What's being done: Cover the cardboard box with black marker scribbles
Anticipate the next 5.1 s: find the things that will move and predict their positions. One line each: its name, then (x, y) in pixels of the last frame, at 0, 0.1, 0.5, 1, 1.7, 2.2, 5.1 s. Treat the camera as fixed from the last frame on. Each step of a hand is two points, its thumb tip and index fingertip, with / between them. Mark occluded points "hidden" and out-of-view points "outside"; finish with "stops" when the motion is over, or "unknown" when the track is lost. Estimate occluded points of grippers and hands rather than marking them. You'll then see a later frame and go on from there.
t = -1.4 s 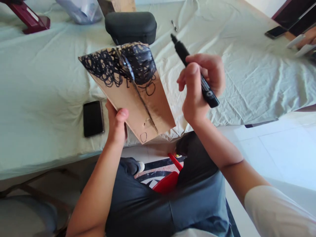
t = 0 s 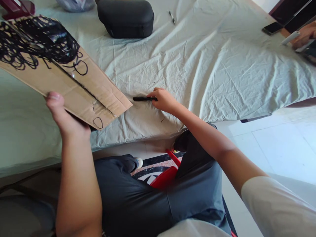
black marker: (145, 99) (143, 99) (140, 97) (137, 97) (134, 99) (134, 99) (144, 82)
left hand: (56, 98)/(69, 81) (56, 98)/(70, 81) (59, 99)/(68, 82) (64, 98)/(67, 82) (57, 104)/(65, 88) (44, 106)/(55, 79) unknown
right hand: (155, 101)/(146, 98) (153, 100)/(145, 98) (151, 97)/(142, 96) (147, 97)/(140, 97) (146, 98)/(138, 97) (146, 97)/(137, 96) (150, 91)/(142, 84)

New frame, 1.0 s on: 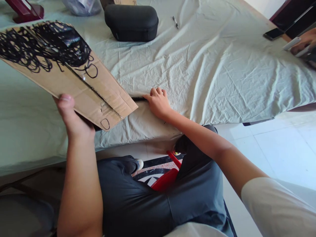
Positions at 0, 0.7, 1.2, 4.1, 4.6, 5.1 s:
cardboard box with black scribbles: (71, 74) (69, 79) (70, 78) hidden (78, 72) (128, 77)
black marker: (141, 99) (138, 101) (138, 101) (148, 84) (168, 92) (168, 92)
left hand: (73, 99)/(75, 84) (65, 104)/(73, 89) (54, 106)/(64, 80) unknown
right hand: (150, 99)/(143, 99) (149, 99)/(141, 99) (149, 99)/(140, 97) (154, 93)/(146, 86) (145, 90)/(142, 83) (154, 85)/(143, 89)

